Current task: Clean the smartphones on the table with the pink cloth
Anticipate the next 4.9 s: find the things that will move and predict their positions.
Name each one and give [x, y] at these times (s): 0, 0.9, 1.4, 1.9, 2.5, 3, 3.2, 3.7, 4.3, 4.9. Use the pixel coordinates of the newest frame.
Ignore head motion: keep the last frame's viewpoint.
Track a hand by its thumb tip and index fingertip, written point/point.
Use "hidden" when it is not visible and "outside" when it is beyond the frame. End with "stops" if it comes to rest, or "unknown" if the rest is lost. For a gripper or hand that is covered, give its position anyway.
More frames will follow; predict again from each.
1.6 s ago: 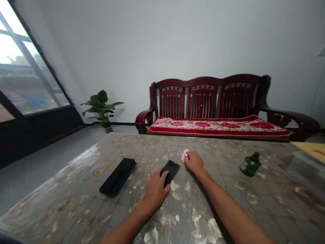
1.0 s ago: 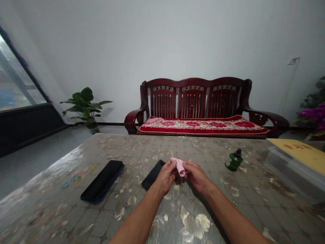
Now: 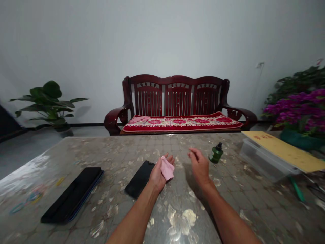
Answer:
green spray bottle: [216, 154] [204, 159] [191, 164] [190, 164] [183, 171] stops
left hand: [161, 158]/[166, 153] [156, 155]/[161, 151] [162, 157]/[162, 150] stops
right hand: [192, 150]/[191, 147] [199, 159]/[206, 153] [188, 161]/[191, 152] [196, 149]/[185, 155] [180, 154]/[179, 162] [180, 155]/[179, 161] [180, 156]/[180, 162] [181, 157]/[180, 162] [181, 154]/[180, 160] [182, 154]/[181, 160]

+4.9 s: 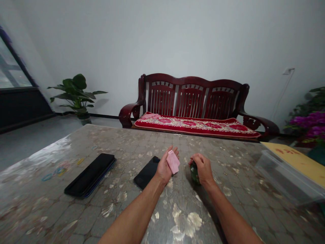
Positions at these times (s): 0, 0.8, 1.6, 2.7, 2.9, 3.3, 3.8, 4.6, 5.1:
pink cloth: [173, 162] [175, 163] [174, 163] [173, 163] [174, 163] [174, 163] [173, 162] [174, 163] [183, 175]
green spray bottle: [194, 172] [191, 177] [189, 178] [195, 175] [196, 175] [195, 176] [195, 177] [198, 177] [225, 180]
left hand: [168, 151]/[171, 146] [170, 152]/[173, 147] [170, 152]/[173, 146] [170, 152]/[173, 147] [170, 151]/[172, 147] [170, 151]/[173, 147] [170, 151]/[172, 147] [171, 152]/[173, 147] [186, 164]/[187, 160]
right hand: [193, 155]/[191, 161] [195, 157]/[191, 162] [189, 160]/[187, 165] [196, 158]/[196, 163] [196, 159]/[196, 163] [195, 158]/[195, 164] [195, 159]/[194, 163] [199, 159]/[196, 163] unknown

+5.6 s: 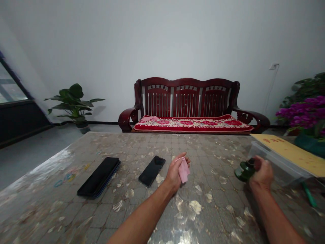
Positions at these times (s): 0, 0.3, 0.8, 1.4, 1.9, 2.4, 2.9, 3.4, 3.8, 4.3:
pink cloth: [184, 170] [185, 171] [176, 163] [160, 160] [158, 163] [158, 162] [156, 165] [158, 160] stops
left hand: [184, 158]/[184, 154] [182, 157]/[181, 151] [160, 172]/[158, 161] [146, 190]/[152, 180] [150, 189]/[155, 182] [152, 186]/[158, 180] stops
right hand: [268, 161]/[256, 159] [197, 162]/[198, 159] [175, 160]/[176, 161] [163, 161]/[160, 162] [161, 165]/[157, 166] [161, 163]/[157, 165] [161, 166]/[156, 167] [161, 160]/[158, 161] stops

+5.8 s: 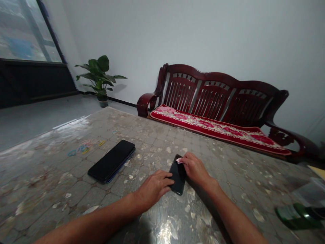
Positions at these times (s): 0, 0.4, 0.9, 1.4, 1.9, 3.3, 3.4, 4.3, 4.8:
pink cloth: [179, 161] [181, 162] [186, 162] [187, 163] [188, 164] [177, 168] [178, 165] stops
right hand: [185, 162]/[178, 161] [187, 164]/[179, 163] [191, 164]/[184, 163] [193, 167]/[185, 165] [191, 167]/[185, 165] [183, 170]/[175, 169] [185, 168]/[176, 166] [181, 167]/[173, 167] [184, 168]/[175, 166]

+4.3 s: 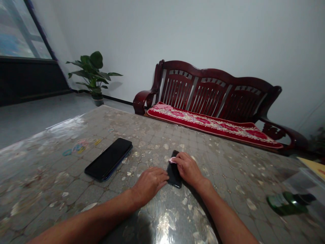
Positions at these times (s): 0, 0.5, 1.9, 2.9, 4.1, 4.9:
pink cloth: [172, 160] [174, 160] [180, 165] [184, 164] [177, 166] [174, 171]
right hand: [178, 162]/[170, 162] [181, 163]/[172, 162] [187, 166]/[178, 167] [191, 168]/[181, 167] [183, 169]/[174, 169] [182, 174]/[172, 173]

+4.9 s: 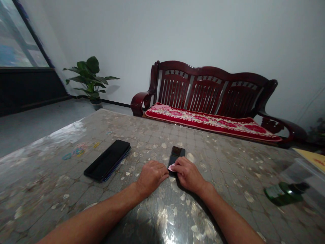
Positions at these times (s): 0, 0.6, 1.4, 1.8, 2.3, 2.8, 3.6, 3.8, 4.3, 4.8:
pink cloth: [172, 168] [180, 167] [178, 170] [170, 171] [179, 174] [178, 169] [182, 154] [181, 156] [180, 155] [180, 149]
left hand: [169, 174]/[166, 175] [169, 174]/[171, 173] [169, 174]/[169, 173] [170, 172]/[167, 169] [169, 173]/[172, 171] stops
right hand: [179, 171]/[170, 171] [186, 170]/[177, 170] [184, 173]/[176, 174] [176, 173]/[169, 174] [186, 174]/[179, 176] [184, 168]/[177, 171] [188, 155]/[180, 155] [186, 157]/[179, 158] [186, 155]/[178, 156] [184, 151]/[177, 152]

